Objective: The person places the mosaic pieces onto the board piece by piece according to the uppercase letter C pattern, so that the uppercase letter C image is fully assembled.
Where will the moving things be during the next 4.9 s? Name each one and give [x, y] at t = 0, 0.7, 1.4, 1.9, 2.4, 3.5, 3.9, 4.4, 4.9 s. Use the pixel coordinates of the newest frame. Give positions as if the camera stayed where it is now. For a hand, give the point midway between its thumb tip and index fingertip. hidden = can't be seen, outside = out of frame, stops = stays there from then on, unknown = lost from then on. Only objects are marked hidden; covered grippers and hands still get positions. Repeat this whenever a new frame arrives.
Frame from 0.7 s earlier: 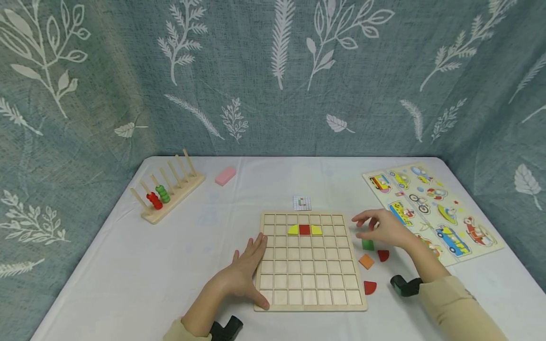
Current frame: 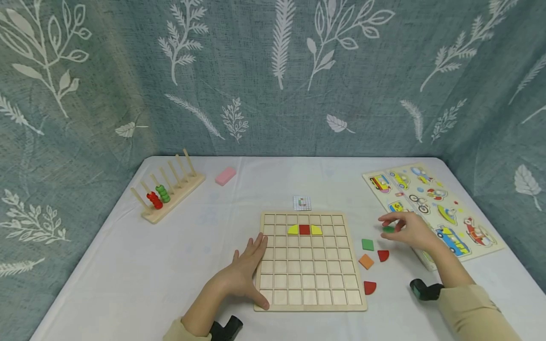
green square tile: [389, 230] [388, 230] [389, 231] [388, 231] [383, 230] [359, 228] [348, 230] [335, 232] [322, 235]
right hand: [366, 226] [373, 227] [373, 230] [372, 230] [367, 229] [345, 227] [334, 229] [321, 231] [309, 235]

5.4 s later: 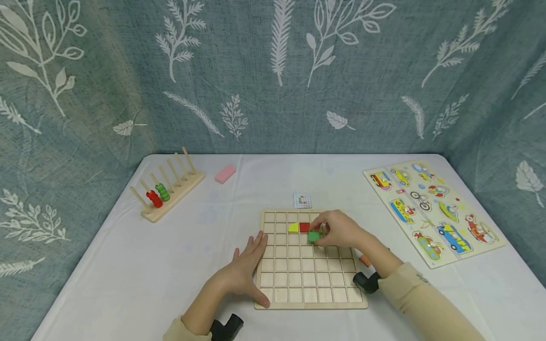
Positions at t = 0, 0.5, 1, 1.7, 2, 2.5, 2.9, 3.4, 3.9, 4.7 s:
green square tile: [313, 237] [302, 238] [294, 238] stops
right hand: [300, 236] [290, 238] [282, 238] [279, 238] [279, 237] [279, 237] [282, 237] [292, 234] [310, 234] [336, 237]

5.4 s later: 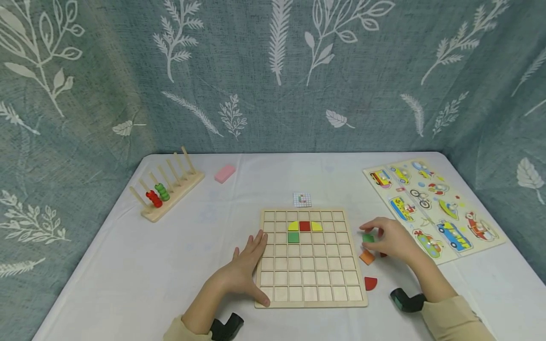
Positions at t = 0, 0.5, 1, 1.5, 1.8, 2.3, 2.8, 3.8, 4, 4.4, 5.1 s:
green square tile: [368, 239] [368, 240] [368, 240] [368, 240] [366, 239] [358, 239] [348, 243] [314, 244] [308, 245] [296, 247] [293, 249]
right hand: [348, 235] [351, 238] [353, 239] [354, 239] [352, 238] [345, 238] [335, 242] [301, 243] [296, 244] [285, 246] [282, 248]

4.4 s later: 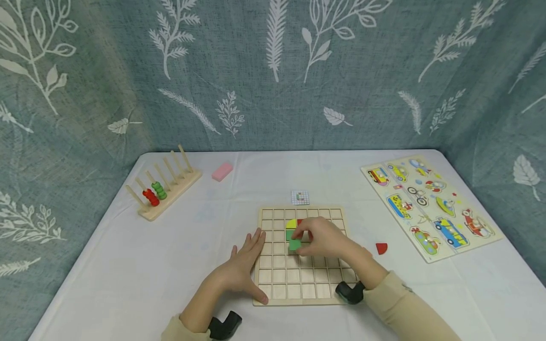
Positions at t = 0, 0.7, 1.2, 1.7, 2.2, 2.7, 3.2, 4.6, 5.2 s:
right hand: [283, 244] [280, 246] [280, 247] [280, 246] [282, 243] [286, 242] [298, 239] [343, 257] [350, 274]

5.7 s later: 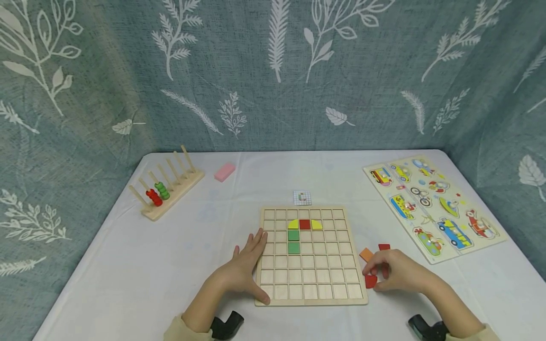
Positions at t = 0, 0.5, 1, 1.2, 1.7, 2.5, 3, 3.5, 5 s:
red quarter-circle tile: [370, 280] [371, 282] [372, 280] [371, 278] [363, 272] [334, 269] [319, 269] [305, 265] [296, 261]
right hand: [354, 278] [355, 279] [356, 278] [356, 277] [348, 271] [320, 268] [307, 269] [295, 265] [289, 261]

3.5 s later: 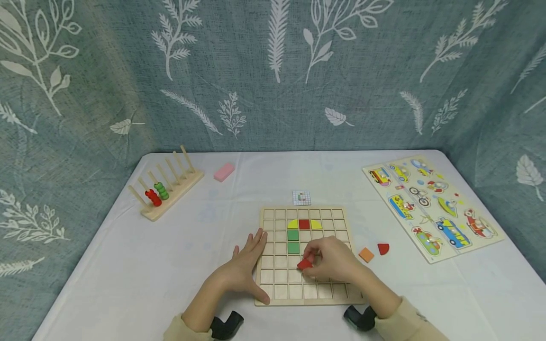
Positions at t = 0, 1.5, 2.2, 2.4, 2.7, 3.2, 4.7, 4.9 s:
red quarter-circle tile: [305, 264] [295, 261] stops
right hand: [294, 264] [288, 261] [287, 260] [288, 259] [292, 258] [305, 254] [350, 250] [352, 251]

